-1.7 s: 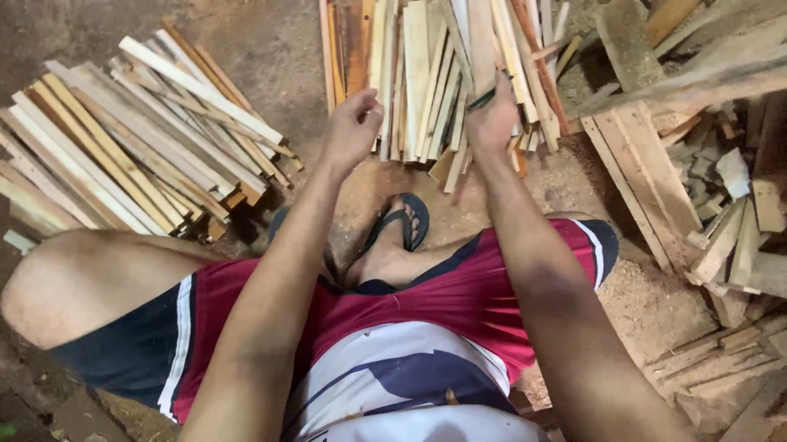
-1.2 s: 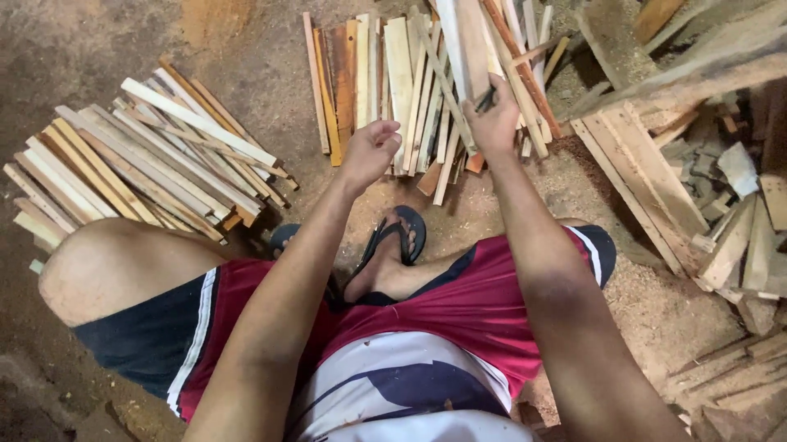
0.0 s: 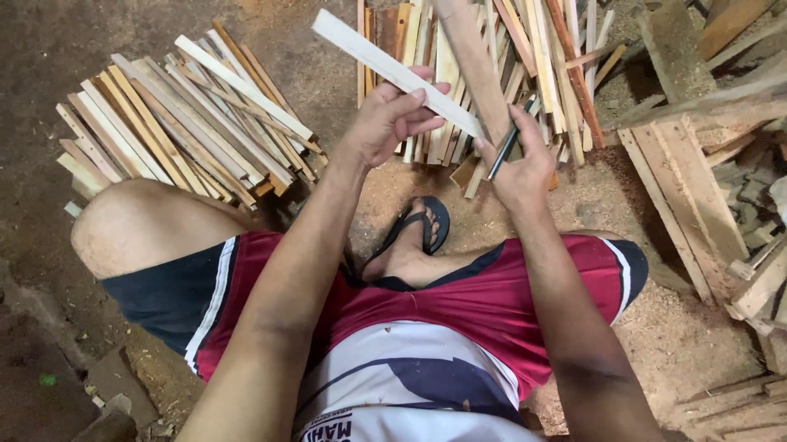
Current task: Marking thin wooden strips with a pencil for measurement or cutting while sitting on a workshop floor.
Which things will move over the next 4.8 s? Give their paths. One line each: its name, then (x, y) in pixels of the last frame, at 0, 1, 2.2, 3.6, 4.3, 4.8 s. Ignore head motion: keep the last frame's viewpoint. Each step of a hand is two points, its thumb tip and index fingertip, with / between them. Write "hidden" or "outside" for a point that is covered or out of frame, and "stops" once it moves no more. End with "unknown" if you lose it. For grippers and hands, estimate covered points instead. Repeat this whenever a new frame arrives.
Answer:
wide wooden template board: (473, 68) (394, 84) (483, 65) (398, 48) (533, 40) (541, 73)
green pencil: (508, 145) (518, 127) (517, 140) (422, 95) (541, 111) (563, 136)
white wooden strip: (400, 76) (415, 68) (405, 92) (194, 122) stops
left hand: (421, 100)/(430, 71) (466, 147)/(464, 114) (421, 118)/(424, 84) (335, 70)/(322, 44) (481, 106)/(480, 80) (478, 66)/(483, 49)
right hand: (480, 144)/(509, 106) (489, 89)/(464, 77) (470, 142)/(489, 111) (393, 98)/(417, 67) (545, 112)/(560, 81) (512, 143)/(536, 113)

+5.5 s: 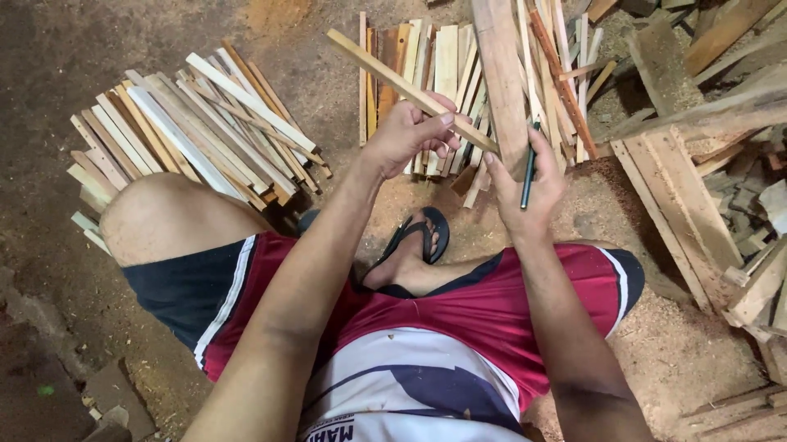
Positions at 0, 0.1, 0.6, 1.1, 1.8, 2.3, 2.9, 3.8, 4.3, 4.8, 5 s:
wide wooden template board: (502, 80) (485, 76) (393, 109) (392, 107) (365, 94) (474, 119) (497, 111) (198, 132) (484, 82) (546, 69) (546, 75)
green pencil: (529, 169) (523, 168) (488, 180) (501, 182) (545, 162) (494, 176) (516, 180) (245, 168) (495, 131) (553, 115) (564, 121)
yellowish wooden strip: (412, 93) (407, 93) (405, 96) (411, 100) (377, 79) (454, 94) (472, 114) (149, 126) (172, 153) stops
left hand: (448, 119)/(451, 107) (452, 123)/(457, 108) (463, 159)/(467, 131) (458, 144)/(462, 124) (416, 127)/(425, 97) (461, 137)/(461, 125) (475, 140)/(483, 116) (193, 169)/(176, 168) (367, 115)/(362, 98) (450, 126)/(449, 111) (452, 118)/(452, 105)
right hand: (486, 154)/(525, 128) (482, 156)/(519, 128) (458, 178)/(471, 147) (467, 171)/(499, 128) (516, 142)/(498, 153) (468, 173)/(472, 147) (476, 173)/(491, 156) (223, 180)/(241, 155) (483, 127)/(492, 104) (548, 118)/(566, 90) (512, 127)/(539, 98)

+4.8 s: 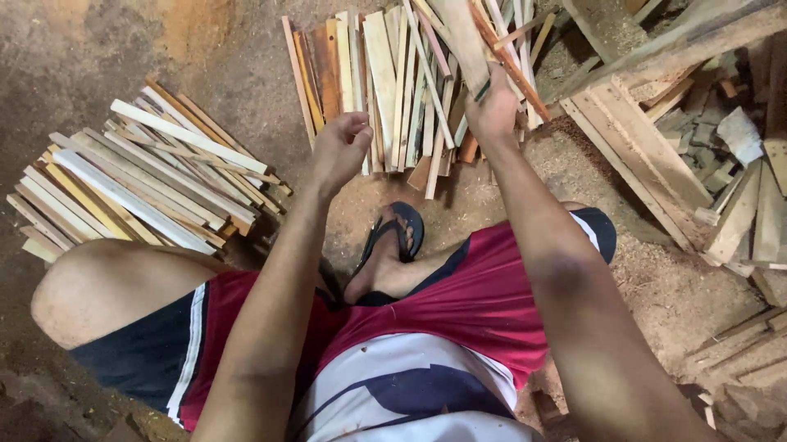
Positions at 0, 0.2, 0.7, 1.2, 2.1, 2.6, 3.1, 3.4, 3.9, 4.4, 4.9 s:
wide wooden template board: (462, 43) (455, 55) (357, 106) (261, 161) (296, 156) (222, 171) (328, 122) (236, 132) (107, 204) (402, 88) (431, 76)
green pencil: (482, 91) (486, 100) (417, 186) (379, 210) (347, 175) (441, 190) (382, 190) (299, 177) (176, 244) (424, 131) (445, 126)
pale wooden strip: (429, 68) (424, 69) (303, 124) (270, 142) (290, 129) (230, 157) (289, 115) (200, 138) (65, 212) (107, 247) (107, 247)
left hand: (367, 133)/(366, 116) (366, 125)/(366, 110) (344, 152)/(352, 130) (339, 209)/(344, 170) (375, 214)/(375, 189) (276, 184)/(278, 153) (331, 157)/(328, 146) (245, 159)/(241, 156) (133, 237)/(117, 249) (360, 124)/(356, 112) (404, 134)/(399, 135)
right hand: (478, 95)/(488, 62) (435, 117)/(455, 80) (371, 195)/(400, 140) (354, 217)/(354, 182) (307, 156)/(287, 153) (412, 182)/(406, 179) (351, 194)/(355, 163) (275, 194)/(280, 162) (158, 260)/(160, 224) (410, 133)/(428, 100) (434, 129)/(454, 103)

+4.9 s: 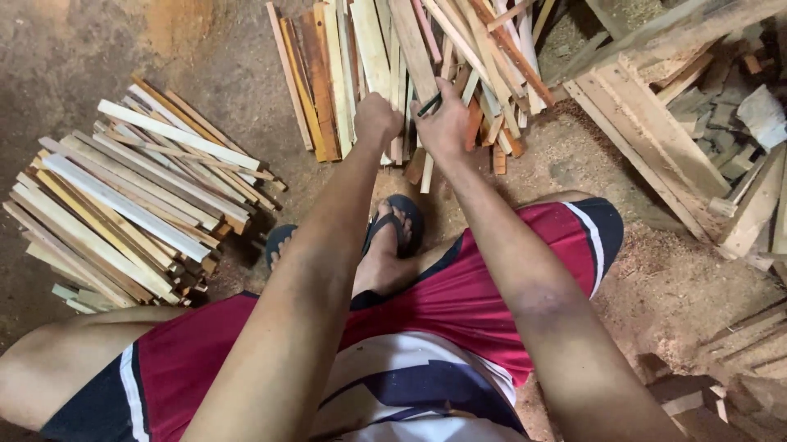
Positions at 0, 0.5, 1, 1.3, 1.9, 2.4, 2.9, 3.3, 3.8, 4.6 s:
wide wooden template board: (413, 49) (365, 48) (298, 82) (241, 94) (203, 154) (245, 147) (158, 165) (329, 111) (261, 106) (242, 106)
green pencil: (430, 104) (410, 122) (370, 153) (346, 181) (339, 192) (307, 167) (403, 174) (381, 181) (327, 169) (300, 149)
cream wooden strip: (373, 55) (317, 73) (162, 135) (143, 153) (154, 163) (208, 144) (99, 174) (252, 98) (218, 144) (56, 265)
left hand: (391, 115)/(386, 115) (356, 111)/(352, 98) (262, 145)/(264, 118) (284, 161)/(283, 136) (279, 184)/(280, 151) (339, 198)/(340, 174) (224, 176)/(218, 146) (342, 141)/(344, 124) (279, 138)/(275, 126) (194, 169)/(173, 156)
right hand: (419, 107)/(439, 78) (378, 127)/(398, 99) (321, 173)/(348, 118) (311, 178)/(321, 131) (314, 197)/(312, 169) (274, 149)/(253, 136) (375, 168)/(375, 186) (350, 180)/(365, 135) (292, 179)/(297, 144) (268, 156)/(282, 133)

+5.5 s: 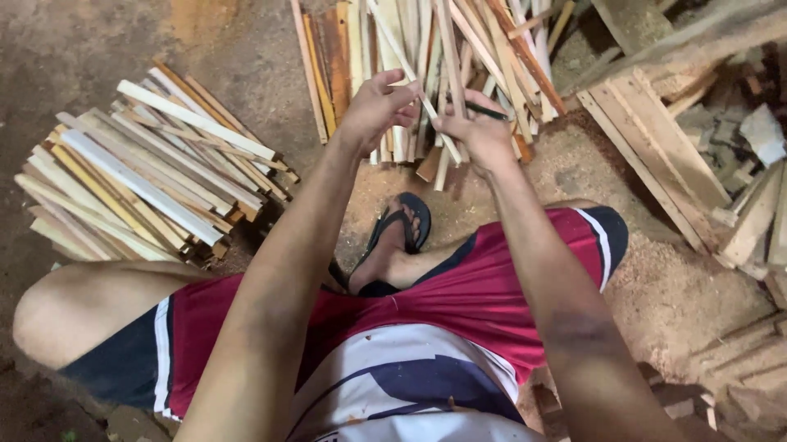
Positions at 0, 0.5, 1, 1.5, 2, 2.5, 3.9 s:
wide wooden template board: (450, 61) (339, 71) (293, 103) (321, 118) (227, 110) (342, 74) (408, 65)
green pencil: (486, 112) (426, 153) (408, 168) (382, 131) (469, 160) (399, 150) (427, 115)
thin grayish wooden strip: (412, 76) (360, 82) (286, 90) (311, 94) (224, 102) (270, 99) (92, 227)
left hand: (417, 86)/(402, 73) (402, 144)/(402, 109) (382, 150)/(383, 122) (399, 193)/(400, 170) (302, 133)/(301, 102) (339, 129)/(341, 120) (352, 112)/(339, 95)
right hand: (439, 124)/(448, 98) (394, 156)/(414, 112) (380, 164)/(388, 137) (350, 107)/(324, 98) (444, 145)/(429, 139) (361, 157)/(370, 120) (411, 111)/(429, 85)

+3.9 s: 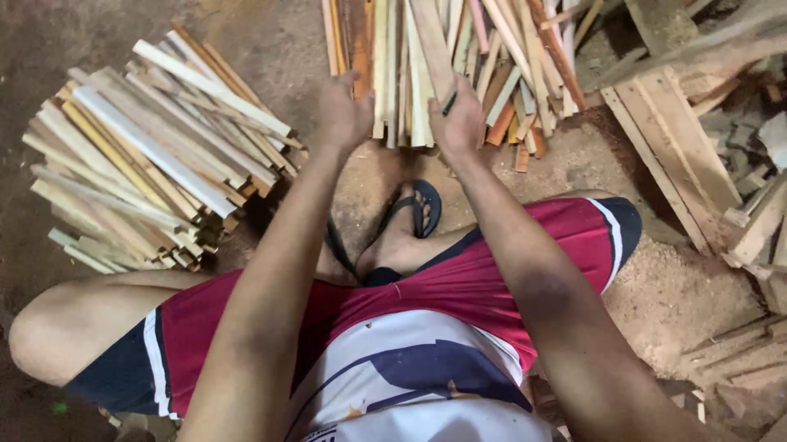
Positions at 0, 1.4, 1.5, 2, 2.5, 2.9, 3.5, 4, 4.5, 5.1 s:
wide wooden template board: (433, 49) (490, 80) (484, 58) (358, 80) (350, 73) (386, 72) (339, 65) (412, 50) (408, 74) (167, 134)
green pencil: (449, 103) (518, 156) (513, 156) (456, 155) (485, 155) (480, 89) (494, 135) (455, 127) (439, 124) (229, 152)
light beige wooden strip: hidden (415, 80) (383, 67) (368, 64) (378, 65) (392, 36) (359, 57) (405, 57) (379, 87) (163, 175)
left hand: (372, 95)/(360, 77) (432, 97)/(436, 84) (424, 100)/(430, 95) (434, 133)/(438, 101) (436, 135)/(439, 106) (459, 159)/(466, 122) (400, 105)/(405, 80) (432, 101)/(430, 83) (394, 105)/(394, 83) (151, 162)/(134, 166)
right hand: (432, 98)/(453, 72) (463, 167)/(487, 132) (463, 153)/(494, 115) (418, 157)/(438, 122) (468, 137)/(477, 101) (462, 60)/(425, 48) (435, 148)/(474, 95) (419, 133)/(439, 96) (406, 124)/(418, 102) (203, 169)/(207, 137)

